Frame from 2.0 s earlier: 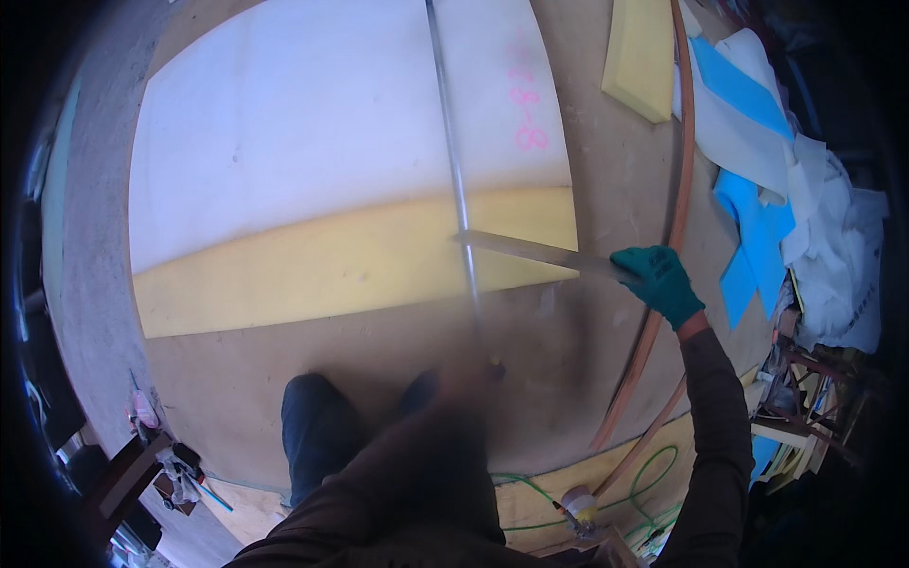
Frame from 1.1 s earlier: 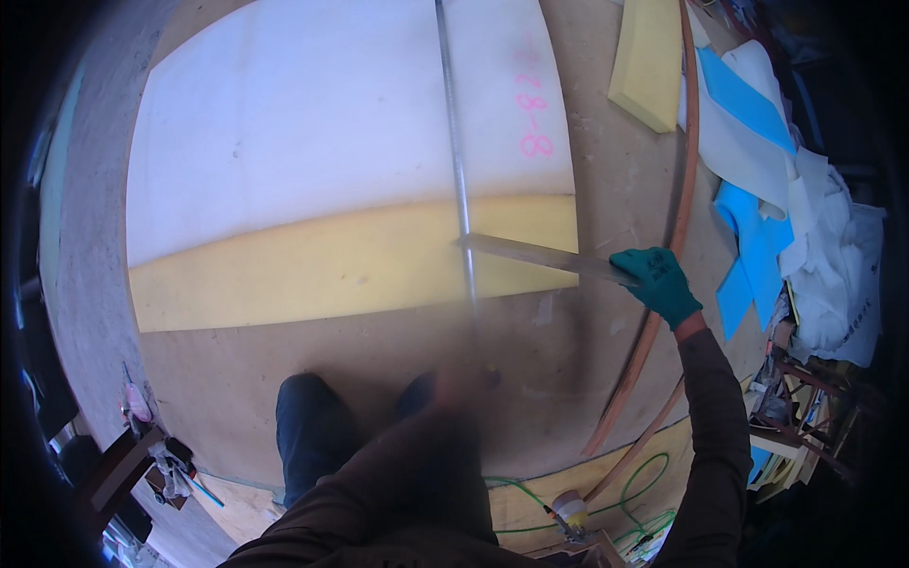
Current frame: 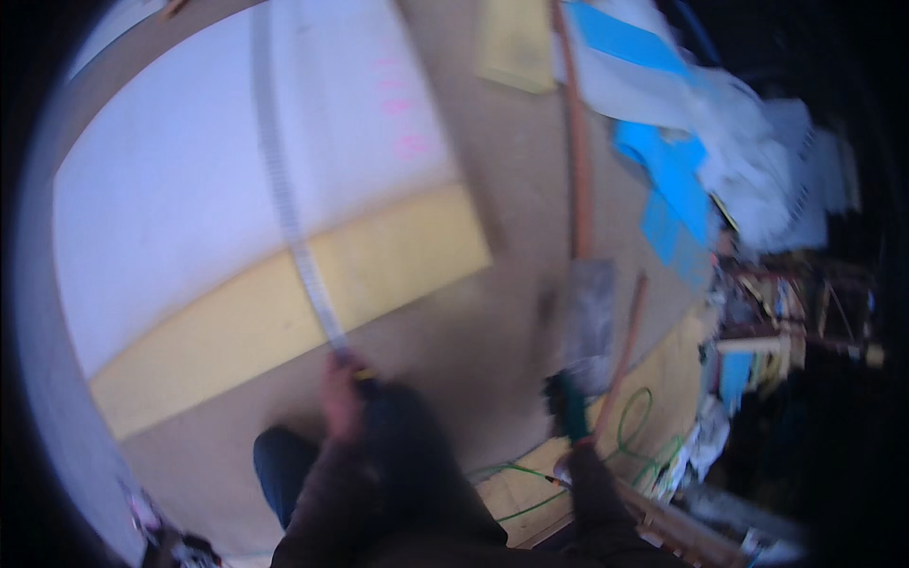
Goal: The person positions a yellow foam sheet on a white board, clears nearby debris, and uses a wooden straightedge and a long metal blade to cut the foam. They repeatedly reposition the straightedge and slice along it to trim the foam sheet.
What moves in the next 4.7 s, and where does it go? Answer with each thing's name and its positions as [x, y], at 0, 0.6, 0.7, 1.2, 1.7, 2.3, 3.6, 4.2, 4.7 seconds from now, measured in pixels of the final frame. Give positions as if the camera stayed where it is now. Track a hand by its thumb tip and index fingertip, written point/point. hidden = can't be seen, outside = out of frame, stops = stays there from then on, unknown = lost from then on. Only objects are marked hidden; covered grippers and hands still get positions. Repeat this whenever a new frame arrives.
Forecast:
long wide-bladed knife: [587, 341] [512, 396] stops
long wooden straightedge: [582, 185] [587, 217] [584, 204] [608, 178] [630, 254] [603, 223] [205, 351] [203, 357] [223, 332]
blue tape measure: [365, 381] [227, 500] [248, 524] [272, 512] hidden hidden [266, 494] stops
left hand: [352, 364]/[354, 363] [199, 482]/[207, 479] [227, 507]/[225, 500] [263, 499]/[251, 497] [368, 352]/[371, 333] [579, 306]/[570, 296] [256, 334]/[274, 327] [162, 372]/[170, 381] [159, 391]/[167, 391]
right hand: [558, 380]/[548, 384] [565, 372]/[578, 365] [563, 344]/[590, 338] [604, 342]/[613, 330] [583, 407]/[596, 387] [551, 418]/[576, 388] [453, 264]/[442, 232] [461, 281]/[449, 246] [476, 259]/[473, 228]

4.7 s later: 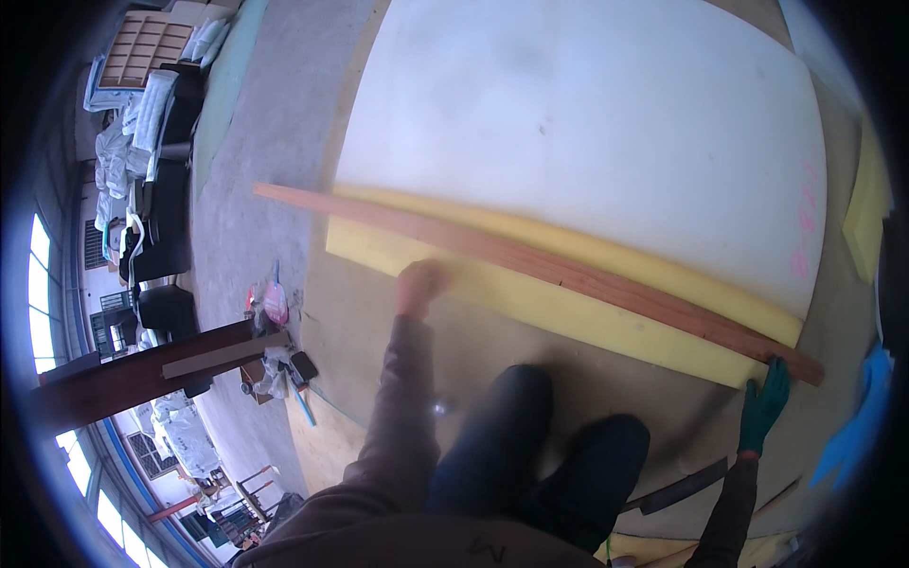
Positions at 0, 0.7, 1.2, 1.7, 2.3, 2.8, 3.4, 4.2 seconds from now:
long wooden straightedge: [547, 266] [612, 313] [600, 305] [579, 295] [536, 272] [550, 276] [617, 300] [624, 303]
left hand: [429, 256]/[436, 261] [415, 229]/[411, 252] [412, 230]/[406, 256] [427, 252]/[422, 251] [434, 229]/[422, 244] [421, 238]/[422, 243] [446, 253]/[403, 230] [446, 254]/[405, 230]

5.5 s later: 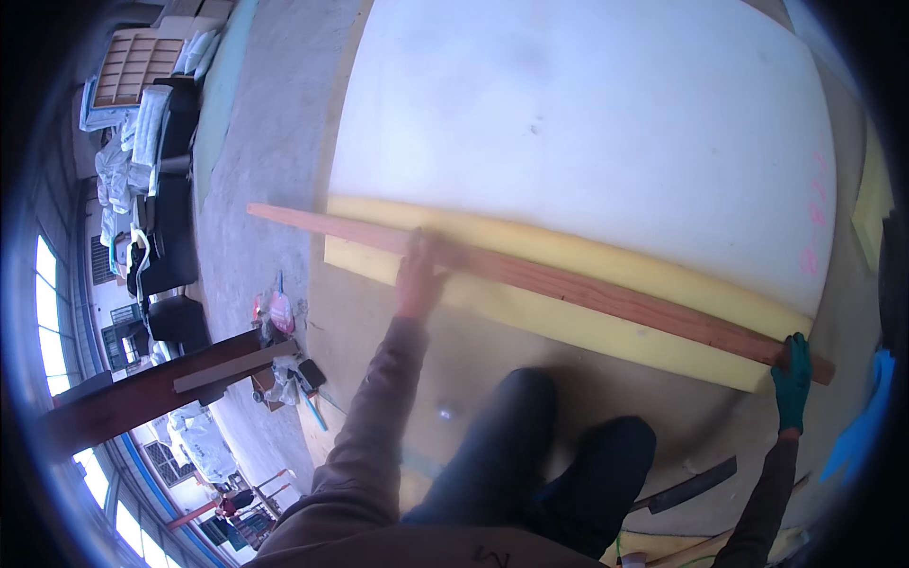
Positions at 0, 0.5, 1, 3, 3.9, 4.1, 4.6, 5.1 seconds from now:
long wide-bladed knife: [682, 491] [682, 491] [682, 491] [680, 480] [832, 369] [561, 120] [367, 195] [365, 229]
long wooden straightedge: [540, 278] [536, 276] [621, 301] [573, 263] [479, 255] [460, 254] [440, 251] [445, 251]
left hand: [444, 274]/[437, 236] [450, 262]/[440, 238] [431, 258]/[426, 231] [486, 262]/[444, 242] [464, 257]/[418, 239] [462, 253]/[416, 237] [457, 269]/[427, 249] [448, 250]/[421, 242]
right hand: [782, 370]/[793, 339] [781, 370]/[792, 340] [775, 361]/[783, 344] [621, 488]/[619, 492] [750, 445]/[769, 424] [643, 255]/[649, 235] [464, 229]/[462, 215] [443, 243]/[447, 225]

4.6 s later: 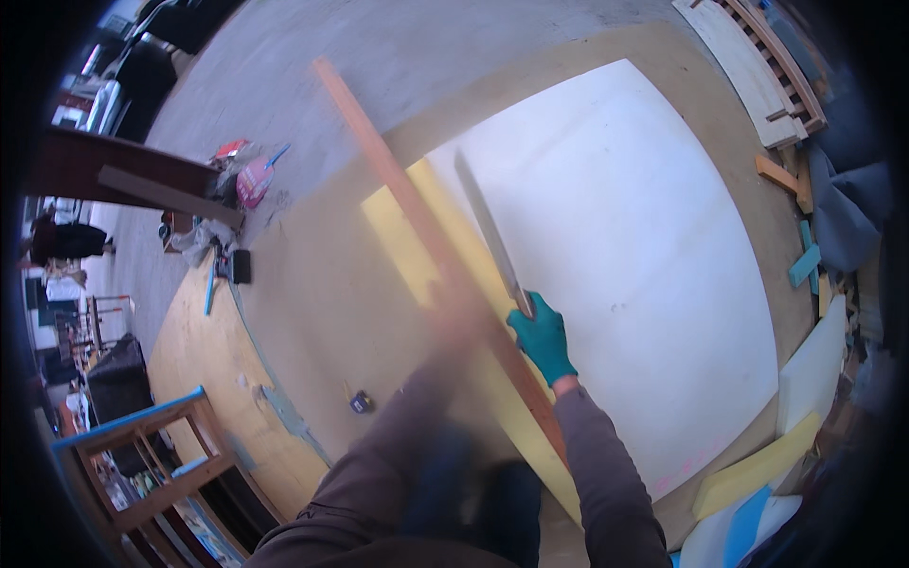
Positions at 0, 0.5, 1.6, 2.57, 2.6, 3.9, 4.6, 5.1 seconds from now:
long wide-bladed knife: [494, 241] [455, 254] [440, 235] [456, 269] [461, 275] [530, 384] [561, 438] [612, 497]
long wooden straightedge: [457, 284] [466, 299] [465, 309] [476, 318] [477, 319] [496, 368] [526, 394] [538, 415]
left hand: [456, 308]/[450, 274] [471, 296]/[455, 270] [476, 298]/[460, 267] [476, 303]/[459, 265] [475, 302]/[459, 266] [530, 388]/[521, 357] [535, 402]/[524, 372] [530, 416]/[514, 367]
right hand: [516, 317]/[519, 301] [487, 304]/[495, 288] [472, 279]/[483, 265] [491, 308]/[503, 298] [495, 314]/[506, 304] [565, 417]/[571, 413] [572, 442]/[578, 437] [586, 491]/[592, 485]

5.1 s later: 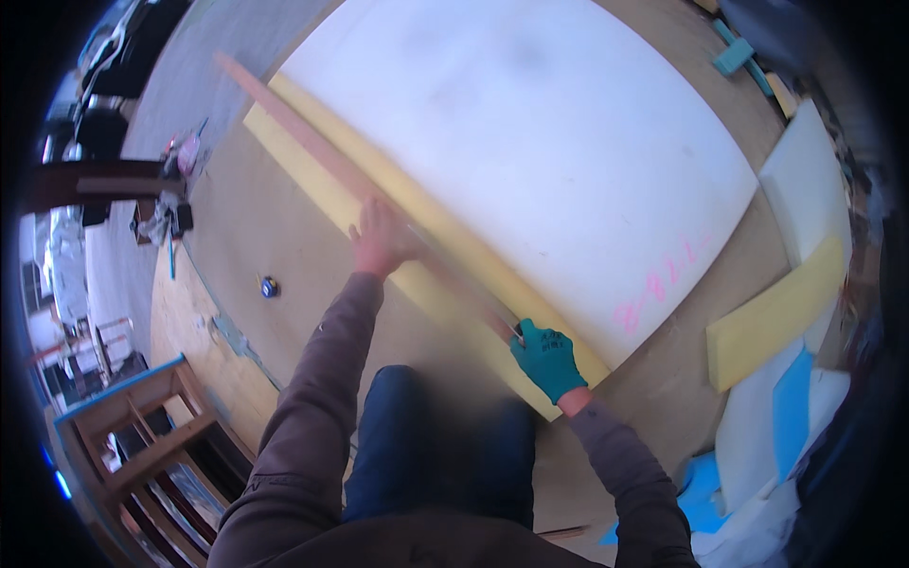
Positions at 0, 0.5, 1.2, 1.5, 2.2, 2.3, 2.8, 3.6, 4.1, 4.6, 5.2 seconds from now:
long wide-bladed knife: [466, 281] [484, 285] [503, 264] [485, 266] [610, 405] [633, 419] [628, 469] [622, 425] [620, 423] [614, 434] [626, 447]
long wooden straightedge: [398, 231] [392, 234] [402, 270] [435, 278] [445, 282] [438, 277] [413, 271] stops
left hand: [420, 258]/[380, 202] [427, 255]/[387, 205] [480, 291]/[458, 260] [493, 298]/[466, 269] [498, 309]/[464, 264] [499, 308]/[461, 264] [416, 394]/[406, 386] [396, 424]/[398, 418] [407, 432]/[408, 428] [409, 433]/[410, 428] [414, 436]/[416, 430]
right hand: [512, 342]/[521, 334] [528, 339]/[533, 320] [543, 315]/[553, 315] [530, 312]/[538, 312] [633, 435]/[636, 428] [647, 456]/[650, 448] [619, 475]/[623, 467] [580, 446]/[587, 435] [581, 441]/[587, 429] [587, 449]/[595, 436] [592, 471]/[604, 459]

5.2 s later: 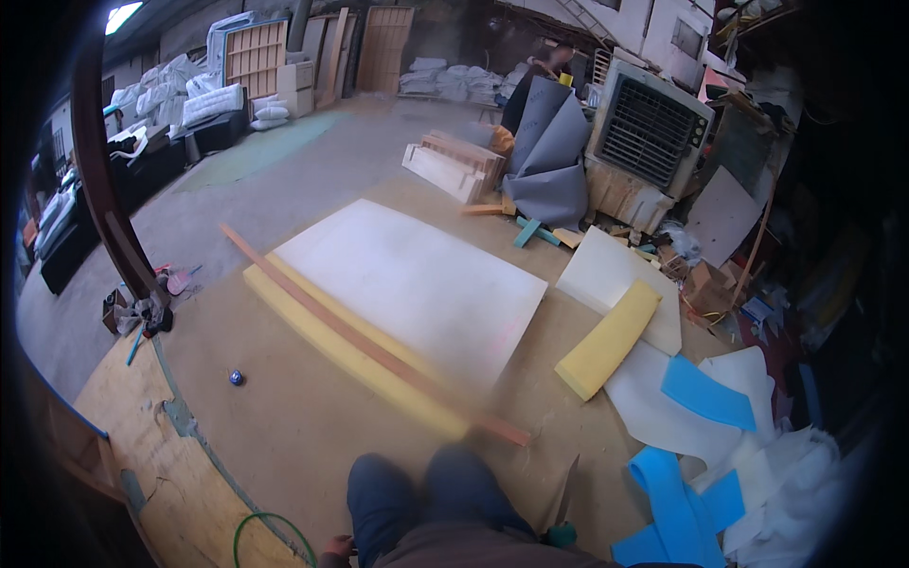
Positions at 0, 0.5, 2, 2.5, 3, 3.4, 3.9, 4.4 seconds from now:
long wide-bladed knife: [565, 497] [550, 430] [426, 320] [452, 324] [450, 317] [369, 256] [283, 269] [276, 266]
long wooden straightedge: [355, 341] [355, 341] [316, 317] [303, 304] [295, 284] stops
left hand: [353, 537]/[354, 539] [345, 543]/[344, 546] [316, 357]/[305, 328] [323, 339]/[310, 317] [294, 306]/[276, 282] [294, 309]/[275, 285] [293, 306]/[279, 287] [291, 301]/[282, 287]
right hand: [549, 532]/[555, 522] [551, 472]/[553, 466] [429, 336]/[422, 346] [455, 343]/[447, 354] [452, 338]/[447, 349] [369, 286]/[372, 288] [298, 289]/[302, 288] [288, 281]/[294, 281]

